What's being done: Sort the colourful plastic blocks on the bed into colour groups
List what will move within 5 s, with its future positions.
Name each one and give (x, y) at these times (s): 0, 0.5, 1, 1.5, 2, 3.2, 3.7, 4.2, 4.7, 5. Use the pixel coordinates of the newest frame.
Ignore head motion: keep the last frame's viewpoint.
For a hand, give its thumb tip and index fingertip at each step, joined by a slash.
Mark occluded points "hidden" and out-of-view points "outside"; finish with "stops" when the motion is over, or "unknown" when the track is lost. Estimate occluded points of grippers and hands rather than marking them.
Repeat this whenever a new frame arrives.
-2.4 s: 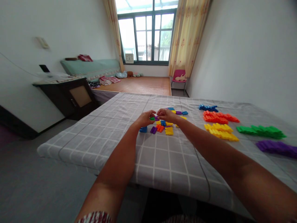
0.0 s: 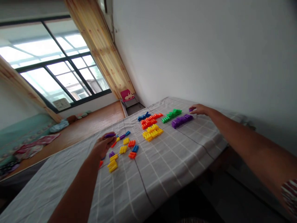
purple plastic block: (110, 135) (168, 114) (184, 114) (184, 115) hidden hidden hidden hidden hidden hidden
purple plastic block: (192, 109) (193, 113) (194, 113) (194, 115) (194, 115) (194, 112) (194, 115) hidden hidden hidden
left hand: (114, 138)/(113, 134) (169, 118)/(171, 113) (187, 117)/(183, 113) (186, 116)/(181, 111) (122, 134)/(122, 134) (106, 155)/(106, 153) (100, 158)/(102, 156) (124, 160)/(126, 153) (108, 157)/(111, 155) (100, 158)/(104, 155)
right hand: (189, 114)/(189, 111) (194, 117)/(189, 114) (192, 118)/(188, 114) (192, 114)/(190, 112) (198, 107)/(197, 108) (189, 111)/(194, 113) (190, 110)/(193, 111) (140, 133)/(141, 133) (124, 144)/(129, 142) (123, 139)/(122, 137)

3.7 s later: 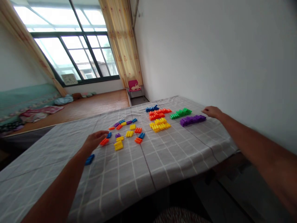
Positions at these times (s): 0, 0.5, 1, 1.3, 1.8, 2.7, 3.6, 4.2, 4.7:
purple plastic block: (129, 123) (129, 123) (129, 123) (129, 123) (129, 124) (150, 125) (201, 114) stops
purple plastic block: (118, 136) (118, 136) (118, 136) (118, 136) (115, 136) hidden hidden (193, 116) hidden
left hand: (109, 135)/(109, 134) (130, 142)/(132, 137) (114, 137)/(116, 136) (106, 136)/(109, 134) (111, 138)/(114, 135) unknown
right hand: (200, 112)/(203, 114) (150, 121)/(149, 122) (131, 128)/(134, 128) (129, 124)/(128, 122) (126, 124)/(128, 124) (152, 126)/(151, 124) (203, 113)/(203, 113) (204, 111)/(203, 113) unknown

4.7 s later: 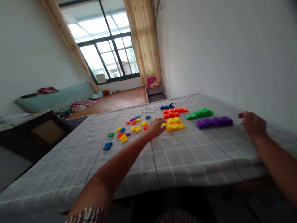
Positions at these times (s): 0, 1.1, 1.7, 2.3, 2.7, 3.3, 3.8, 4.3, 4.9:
yellow plastic block: (123, 139) (129, 135) (139, 135) (162, 120) (163, 121) (162, 124) (162, 124) (163, 125) (164, 127)
yellow plastic block: (138, 129) (140, 129) (176, 113) (177, 119) stops
left hand: (165, 126)/(166, 123) (127, 136)/(130, 133) (137, 139)/(138, 135) (160, 123)/(161, 119) (162, 124)/(164, 119) (162, 120)/(165, 118) (158, 126)/(161, 122) unknown

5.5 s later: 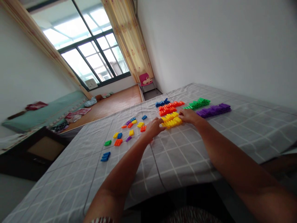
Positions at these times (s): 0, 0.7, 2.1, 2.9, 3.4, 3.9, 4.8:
orange plastic block: (143, 128) (143, 128) (163, 108) (162, 110) hidden hidden hidden
orange plastic block: (118, 142) (118, 142) (118, 142) (125, 139) (177, 102) (174, 104) hidden
left hand: (166, 128)/(164, 123) (134, 136)/(134, 131) (109, 133)/(111, 130) (113, 136)/(115, 132) stops
right hand: (180, 117)/(180, 117) (171, 115)/(171, 113) (166, 109)/(164, 107) (129, 130)/(127, 127) (178, 100)/(181, 100) (171, 104)/(172, 104) (136, 123)/(132, 123)

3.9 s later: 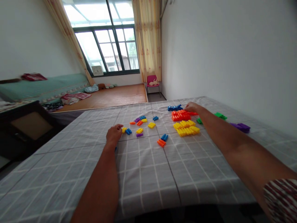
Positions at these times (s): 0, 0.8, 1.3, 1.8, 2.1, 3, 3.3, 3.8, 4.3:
small orange plastic block: (140, 123) (140, 123) (153, 113) hidden hidden hidden hidden hidden hidden
blue plastic block: (155, 118) (155, 118) (155, 118) (155, 118) (155, 119) (179, 107) (179, 107) (177, 107) hidden
blue plastic block: (142, 118) (142, 118) (142, 118) (142, 118) (142, 118) (142, 118) (142, 118) (142, 118) (152, 110)
right hand: (185, 111)/(186, 112) (146, 121)/(142, 121) (152, 116)/(153, 113) (173, 111)/(175, 110) (159, 118)/(155, 117) (177, 104)/(180, 104) (175, 106)/(179, 105) (149, 112)/(149, 112) (151, 113)/(152, 111)

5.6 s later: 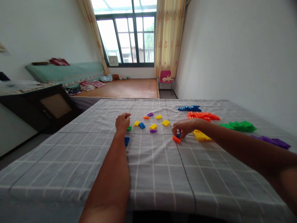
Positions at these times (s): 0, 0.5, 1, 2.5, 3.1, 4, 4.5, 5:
yellow plastic block: (166, 123) (166, 123) (166, 123) (166, 123) (166, 123) (166, 123) (196, 115) (210, 128)
small yellow plastic block: (137, 123) (137, 123) (137, 123) (137, 123) (137, 123) (141, 125) (141, 125) (186, 123)
blue plastic block: (179, 135) (180, 107) hidden (181, 108) stops
blue plastic block: (142, 126) (142, 126) (142, 126) (184, 101) hidden hidden hidden hidden
left hand: (127, 118)/(130, 115) (128, 119)/(131, 116) (128, 119)/(130, 116) (126, 119)/(129, 116) (127, 119)/(130, 116) (139, 129)/(142, 123) (140, 129)/(143, 123) (186, 126)/(187, 120)
right hand: (183, 140)/(177, 138) (182, 110)/(176, 103) (177, 110)/(173, 106) (184, 104)/(182, 99) (178, 107)/(175, 105) (168, 127)/(162, 121) (197, 120)/(194, 114) (210, 134)/(204, 126)

